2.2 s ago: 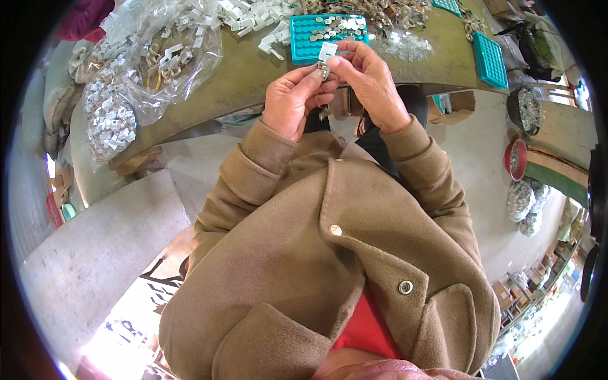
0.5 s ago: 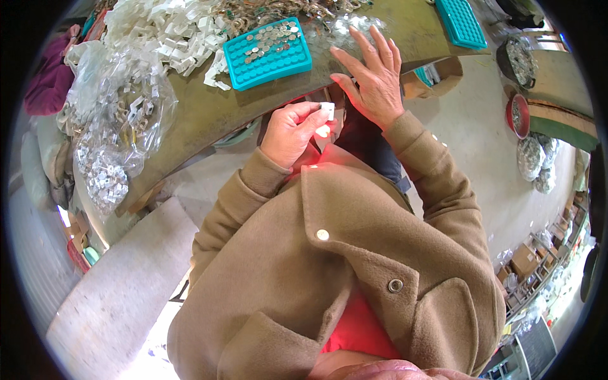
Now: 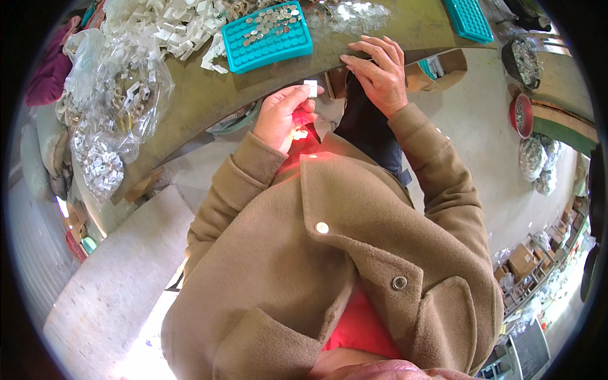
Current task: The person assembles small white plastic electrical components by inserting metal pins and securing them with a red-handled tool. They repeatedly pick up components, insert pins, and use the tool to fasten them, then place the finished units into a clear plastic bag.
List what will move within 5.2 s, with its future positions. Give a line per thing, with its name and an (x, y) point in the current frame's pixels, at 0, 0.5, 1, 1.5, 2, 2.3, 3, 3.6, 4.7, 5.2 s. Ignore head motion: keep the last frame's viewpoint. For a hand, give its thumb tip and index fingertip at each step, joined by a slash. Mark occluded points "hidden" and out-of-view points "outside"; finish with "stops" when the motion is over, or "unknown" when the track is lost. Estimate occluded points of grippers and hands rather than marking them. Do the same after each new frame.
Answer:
white plastic battery case with LED wire: (311, 88) (308, 90) (311, 85) (294, 81) (284, 82) (286, 83) hidden hidden hidden hidden
coiled LED wire with small circuit board: hidden hidden hidden hidden hidden hidden hidden hidden (222, 76) (228, 104)
left hand: (302, 87)/(318, 89) (301, 89)/(315, 89) (297, 83)/(319, 86) (278, 78)/(296, 82) (270, 79)/(289, 80) (273, 79)/(290, 79) (161, 54)/(156, 42) (200, 64)/(206, 51) (229, 78)/(227, 78) (221, 75)/(224, 76)
right hand: (353, 65)/(347, 58) (359, 65)/(354, 59) (357, 51)/(346, 50) (315, 78)/(312, 74) (301, 82)/(299, 77) (301, 78)/(296, 76) (256, 9)/(256, 8) outside (194, 54)/(196, 46) (213, 62)/(222, 54)

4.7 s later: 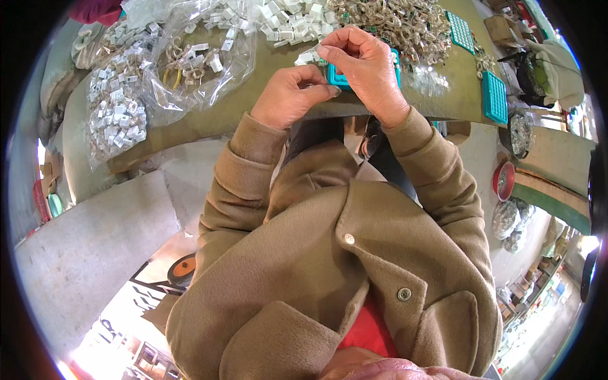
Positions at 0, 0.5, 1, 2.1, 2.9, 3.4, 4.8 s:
coiled LED wire with small circuit board: (331, 84) (324, 111) (347, 95) (333, 130) (351, 123) (354, 125) (348, 120)
white hinged plastic battery case: (306, 58) (306, 58) (306, 58) (305, 64) (332, 89) (346, 88) (330, 91)
left hand: (333, 88)/(328, 87) (330, 82)/(330, 84) (345, 97)/(344, 98) (300, 71)/(297, 58) (322, 96)/(324, 82) (333, 96)/(332, 77) (316, 89)/(328, 82)
right hand: (321, 51)/(323, 45) (333, 68)/(340, 65) (353, 94)/(353, 92) (332, 105)/(336, 104) (341, 96)/(341, 96) (344, 99)/(345, 102) (349, 105)/(351, 95)

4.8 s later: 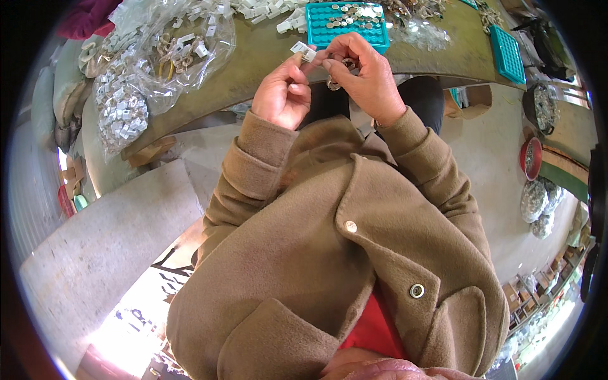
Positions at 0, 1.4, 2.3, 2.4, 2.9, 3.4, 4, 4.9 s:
coiled LED wire with small circuit board: (333, 82) (324, 66) (326, 73) (328, 72) (335, 70) (335, 69) (334, 74) hidden
white hinged plastic battery case: (304, 52) (292, 40) (305, 45) (307, 46) (309, 44) (307, 44) (310, 45) (324, 55)
left hand: (295, 55)/(310, 47) (294, 54)/(301, 48) (311, 61)/(315, 50) (310, 59)/(315, 48) (308, 53)/(316, 52) (309, 53)/(316, 52) (312, 56)/(320, 51) (321, 70)/(322, 54)
right hand: (330, 65)/(330, 55) (338, 25)/(334, 20) (319, 55)/(319, 49) (322, 58)/(320, 52) (350, 25)/(348, 20) (336, 29)/(342, 23) (331, 46)/(325, 37) (327, 57)/(330, 39)

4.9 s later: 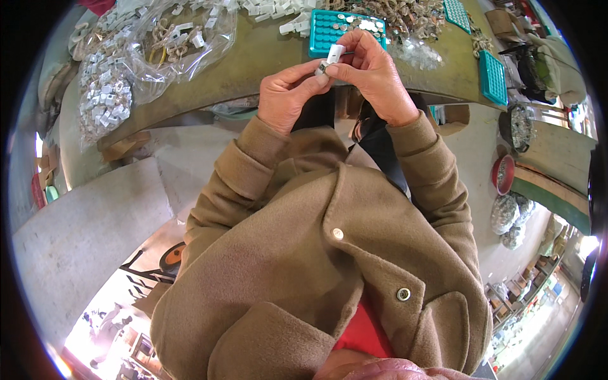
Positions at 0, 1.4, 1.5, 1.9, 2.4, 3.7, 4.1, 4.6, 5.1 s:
coiled LED wire with small circuit board: hidden (354, 117) (356, 121) (339, 124) (338, 123) (346, 127) hidden hidden hidden
white hinged plastic battery case: (330, 61) (353, 98) (356, 100) (353, 97) (352, 89) (357, 93) (354, 95) (354, 97) hidden
left hand: (320, 76)/(322, 61) (343, 89)/(351, 96) (348, 95)/(357, 99) (348, 92)/(357, 100) (342, 81)/(357, 92) (348, 85)/(359, 92) (352, 90)/(355, 97) (349, 89)/(353, 98) (215, 17)/(209, 9)
right hand: (330, 64)/(334, 47) (353, 105)/(353, 84) (363, 108)/(366, 88) (389, 94)/(392, 85) (386, 91)/(384, 89) (367, 93)/(363, 89) (363, 96)/(361, 88) (364, 97)/(363, 93) (410, 149)/(408, 152)

